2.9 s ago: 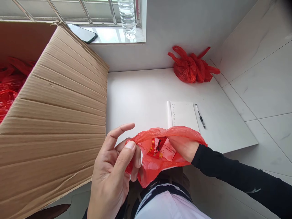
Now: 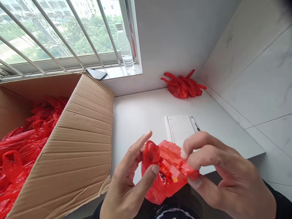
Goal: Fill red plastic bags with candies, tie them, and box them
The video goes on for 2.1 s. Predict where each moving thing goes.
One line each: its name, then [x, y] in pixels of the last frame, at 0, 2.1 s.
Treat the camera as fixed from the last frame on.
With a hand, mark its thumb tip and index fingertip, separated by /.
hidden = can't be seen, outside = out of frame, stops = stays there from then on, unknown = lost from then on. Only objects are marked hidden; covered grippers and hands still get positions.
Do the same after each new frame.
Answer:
red plastic bag of candies: [165, 172] [157, 163]
left hand: [155, 162]/[151, 138] [152, 163]/[157, 159]
right hand: [190, 174]/[194, 176] [155, 147]/[145, 148]

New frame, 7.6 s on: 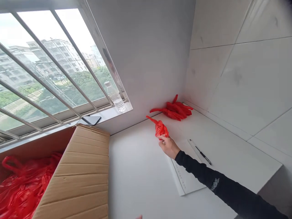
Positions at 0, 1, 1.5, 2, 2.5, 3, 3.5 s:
red plastic bag of candies: [161, 130] [156, 197] [157, 203] [162, 201] [163, 204] [161, 205] [160, 211]
left hand: [142, 184]/[137, 172] [150, 208]/[154, 206] [146, 212]/[151, 210] [156, 208]/[159, 199] [155, 209]/[155, 201] [149, 206]/[147, 200] outside
right hand: [159, 141]/[156, 138] [164, 194]/[160, 195] [164, 192]/[165, 196] [165, 202]/[165, 194] [170, 194]/[170, 188] [170, 191]/[177, 195] [180, 196]/[183, 197]

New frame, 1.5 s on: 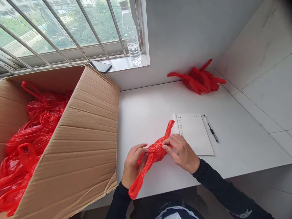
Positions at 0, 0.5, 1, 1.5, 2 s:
red plastic bag of candies: [156, 151] [162, 151] [163, 153] [162, 153] [164, 157]
left hand: [145, 154]/[150, 154] [155, 154]/[159, 149] [154, 154]/[156, 149] [151, 151]/[149, 147] [141, 163]/[139, 160]
right hand: [165, 146]/[165, 148] [165, 152]/[165, 147] [172, 148]/[171, 144] [173, 146]/[177, 151] [185, 152]/[187, 153]

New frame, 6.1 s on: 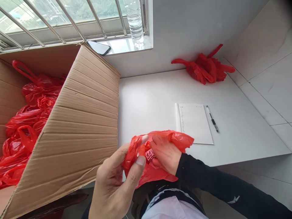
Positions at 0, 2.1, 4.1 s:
red plastic bag of candies: [155, 157] [161, 157] [166, 157]
left hand: [144, 156]/[149, 141] [145, 159]/[151, 142] [152, 161]/[157, 140]
right hand: [154, 158]/[152, 152] [161, 141]/[158, 148] [170, 155]/[168, 155]

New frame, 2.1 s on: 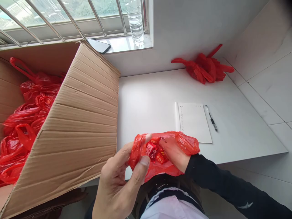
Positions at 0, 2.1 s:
left hand: [145, 156]/[151, 139] [152, 158]/[157, 138]
right hand: [161, 140]/[158, 146] [169, 154]/[167, 153]

